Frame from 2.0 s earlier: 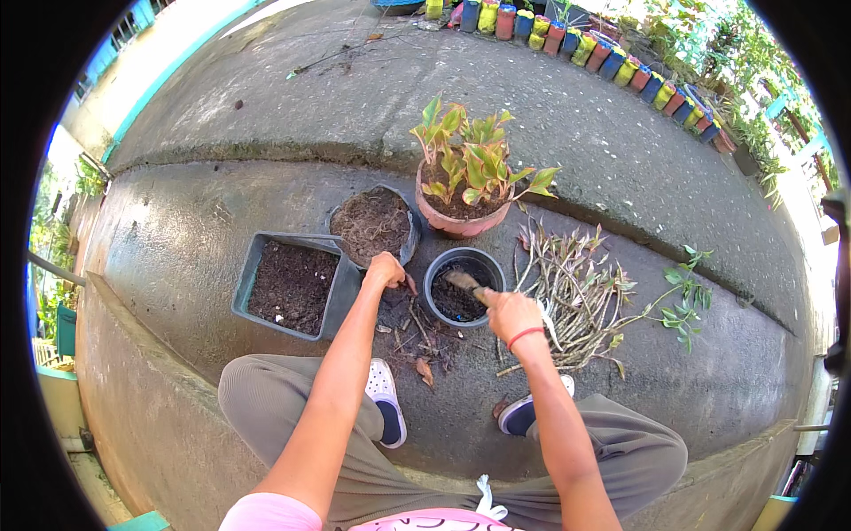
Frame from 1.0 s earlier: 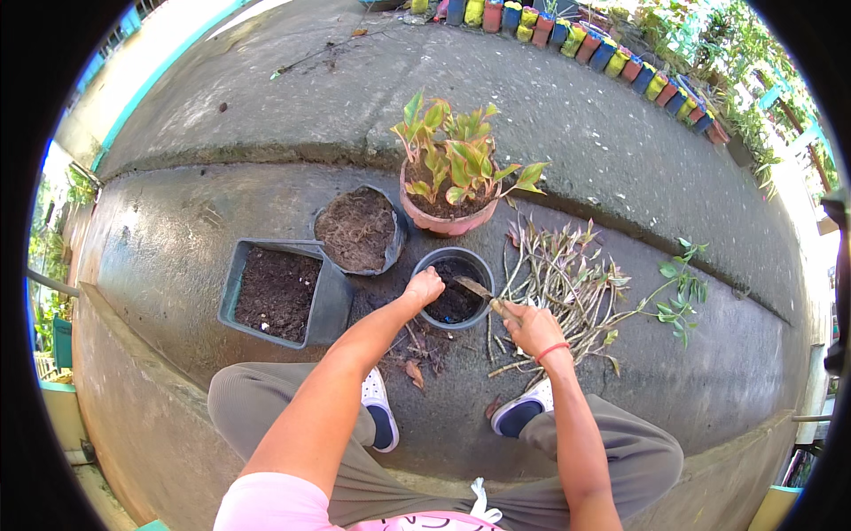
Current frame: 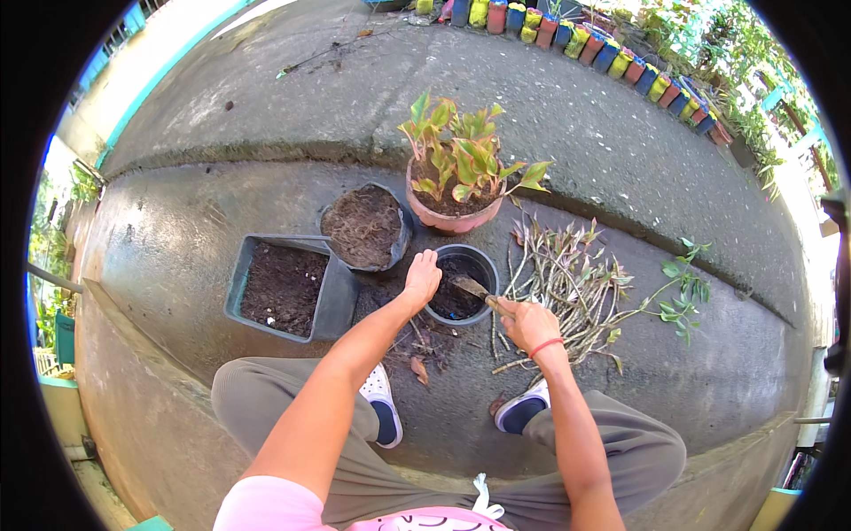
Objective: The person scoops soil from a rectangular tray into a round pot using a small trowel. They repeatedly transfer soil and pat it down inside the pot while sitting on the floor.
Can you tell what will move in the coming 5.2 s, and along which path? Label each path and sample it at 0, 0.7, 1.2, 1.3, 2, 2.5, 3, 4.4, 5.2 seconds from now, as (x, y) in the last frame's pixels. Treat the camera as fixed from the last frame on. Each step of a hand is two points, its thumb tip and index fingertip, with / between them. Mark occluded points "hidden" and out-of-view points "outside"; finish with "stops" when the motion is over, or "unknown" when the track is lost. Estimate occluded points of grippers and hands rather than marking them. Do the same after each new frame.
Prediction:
small trowel with wooden handle: (487, 296) (478, 312) (498, 288) (499, 286) (510, 285) (498, 297) (486, 308) (471, 323) (484, 312)
left hand: (431, 278)/(428, 272) (432, 275)/(438, 274) (452, 310)/(453, 306) (453, 308)/(453, 305) (465, 301)/(466, 296) (423, 285)/(404, 286) (429, 296)/(424, 288) (432, 280)/(429, 278) (435, 279)/(428, 276)
right hand: (505, 319)/(500, 299) (492, 316)/(500, 313) (519, 307)/(521, 296) (522, 304)/(523, 294) (532, 305)/(531, 293) (470, 288)/(473, 289) (506, 323)/(506, 312) (487, 329)/(488, 326) (505, 325)/(510, 321)

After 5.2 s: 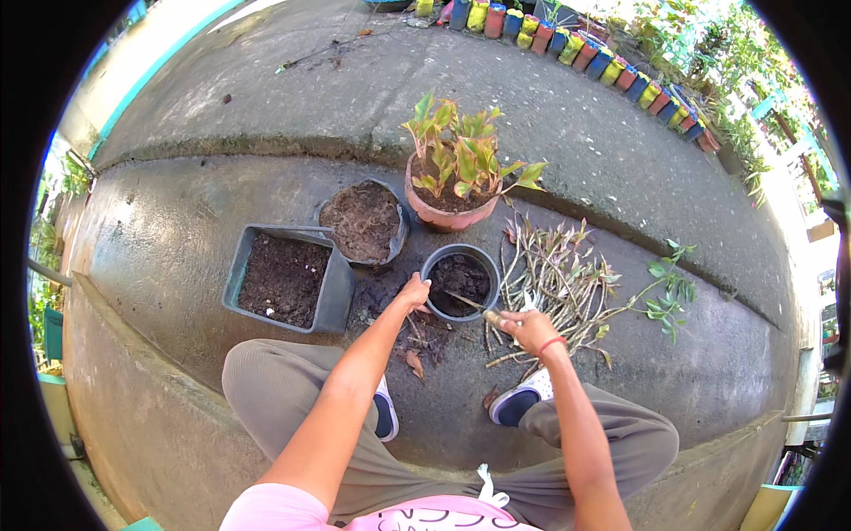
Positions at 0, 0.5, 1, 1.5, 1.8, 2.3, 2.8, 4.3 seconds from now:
small trowel with wooden handle: (481, 309) (471, 314) (493, 314) (488, 308) (488, 310) (473, 290) (495, 291) (490, 296)
left hand: (430, 279)/(423, 276) (428, 281)/(418, 277) (431, 278)/(421, 262) (436, 288)/(432, 277) (442, 288)/(438, 281) (417, 280)/(405, 278) (439, 296)/(426, 278) (438, 291)/(428, 273)
right hand: (502, 321)/(505, 317) (483, 315)/(485, 316) (510, 321)/(514, 320) (500, 311)/(502, 316) (509, 324)/(511, 317) (484, 302)/(487, 306) (505, 306)/(505, 304) (492, 312)/(497, 313)

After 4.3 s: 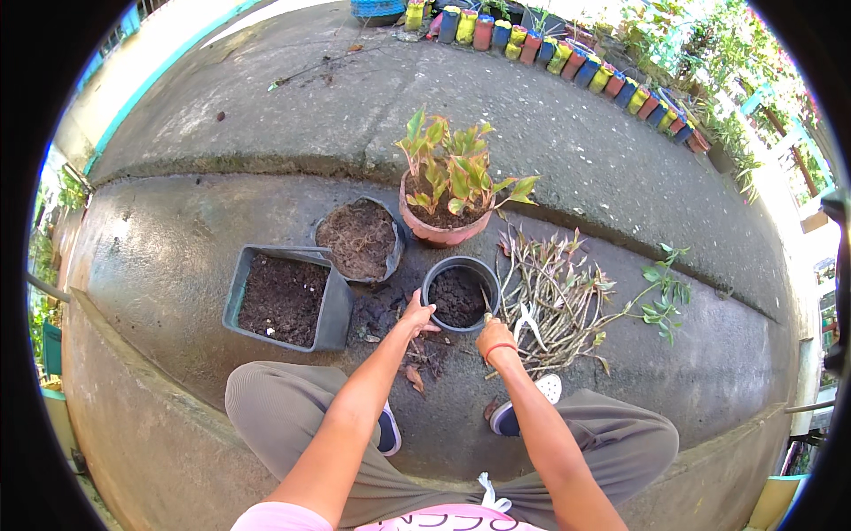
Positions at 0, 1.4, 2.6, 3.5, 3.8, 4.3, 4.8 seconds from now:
small trowel with wooden handle: (487, 309) (493, 304) (489, 308) (490, 307) (494, 317) (490, 287) (492, 301)
left hand: (435, 306)/(425, 288) (436, 307)/(424, 290) (436, 306)/(423, 289) (436, 306)/(424, 288) (436, 302)/(426, 284) (434, 298)/(427, 278) (425, 286)/(426, 267)
right hand: (489, 325)/(494, 326) (500, 319)/(507, 317) (491, 320)/(494, 333) (502, 305)/(504, 311) (499, 324)/(511, 331) (497, 292)/(504, 291) (519, 308)/(508, 304)

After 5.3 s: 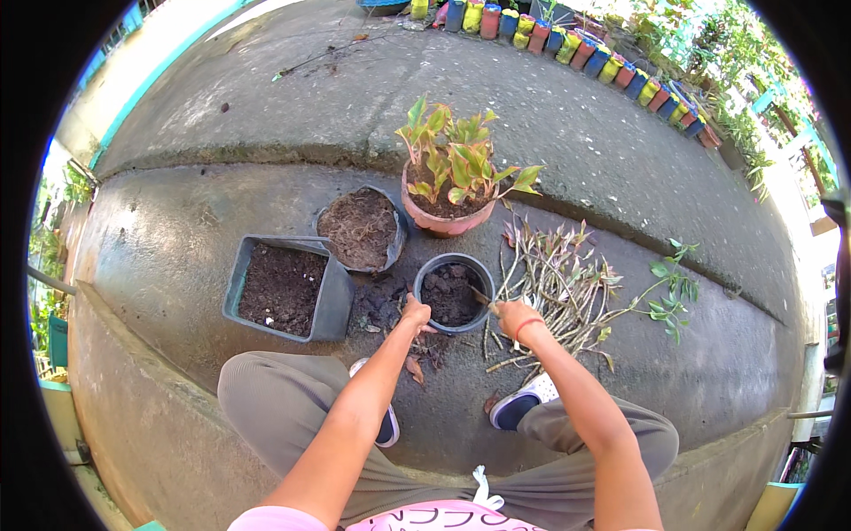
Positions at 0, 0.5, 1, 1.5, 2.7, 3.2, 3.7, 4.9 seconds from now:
small trowel with wooden handle: (488, 303) (486, 290) (498, 287) (487, 307) (475, 270) (470, 313) (470, 296) (464, 296)
left hand: (425, 308)/(409, 292) (423, 303)/(410, 283) (423, 300)/(410, 279) (423, 299)/(410, 277) (428, 288)/(417, 275) (433, 305)/(427, 290) (440, 307)/(428, 290) (434, 298)/(426, 279)
right hand: (499, 311)/(498, 311) (498, 296)/(500, 298) (517, 314)/(513, 296) (500, 313)/(503, 317) (495, 282)/(489, 277) (485, 326)/(477, 312) (485, 317)/(484, 306) (468, 305)/(471, 302)

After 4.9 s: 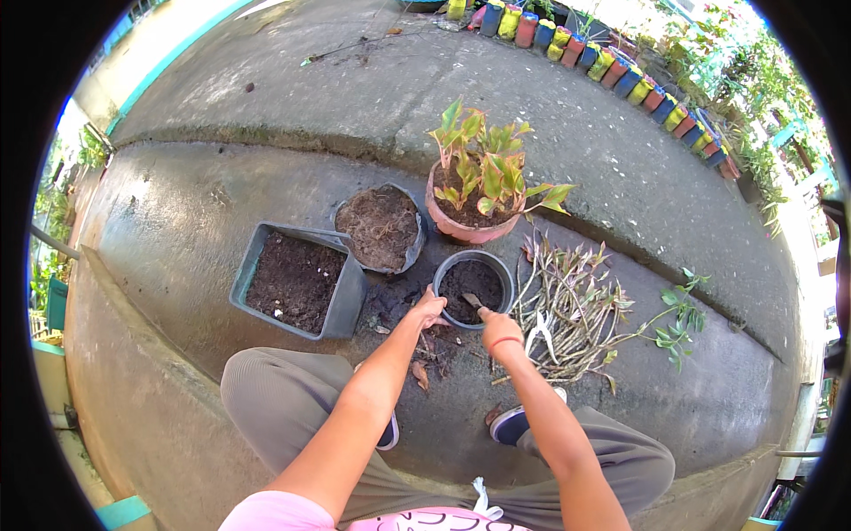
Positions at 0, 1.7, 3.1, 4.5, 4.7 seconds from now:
small trowel with wooden handle: (479, 307) (436, 279) (424, 231) (417, 231) (411, 215)
left hand: (447, 304)/(440, 285) (387, 260)/(388, 258) (396, 239)/(395, 228) (364, 198)/(360, 192) (383, 199)/(371, 193)
right hand: (482, 316)/(485, 313) (469, 319)/(464, 310) (429, 249)/(436, 234) (427, 256)/(431, 236) (419, 244)/(423, 225)

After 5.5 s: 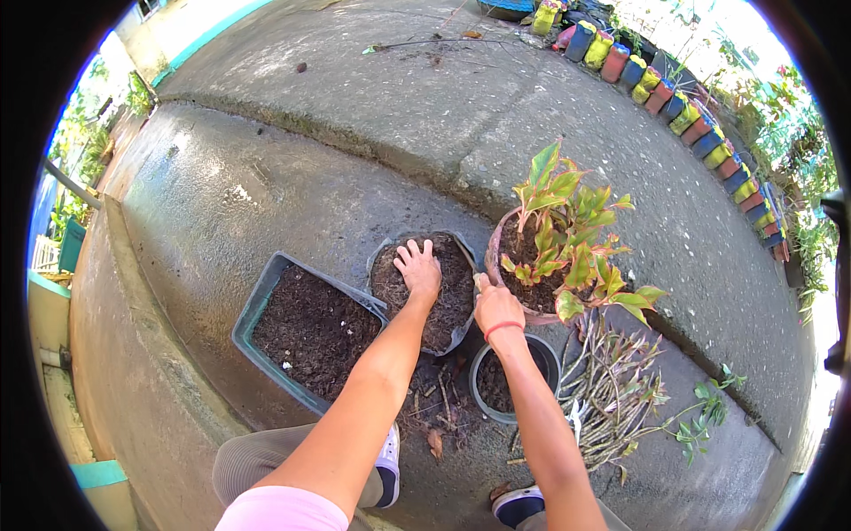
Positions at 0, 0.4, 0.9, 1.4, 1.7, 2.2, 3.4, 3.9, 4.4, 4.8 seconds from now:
small trowel with wooden handle: (476, 272) (468, 292) (480, 290) (466, 300) (451, 329) (543, 408) (558, 411) (562, 412) (565, 410) (569, 410)
left hand: (431, 260)/(427, 246) (429, 260)/(432, 248) (454, 249)/(452, 243) (456, 250)/(452, 250) (432, 267)/(438, 269) (517, 331)/(526, 335) (522, 340)/(511, 347) (501, 365)/(491, 348) (509, 357)/(505, 348) (532, 379)/(528, 376)
right hand: (481, 297)/(485, 280) (479, 326)/(477, 303) (480, 308)/(487, 295) (463, 329)/(475, 309) (451, 371)/(462, 344) (539, 453)/(555, 427) (553, 447)/(568, 422) (557, 447)/(573, 423) stops

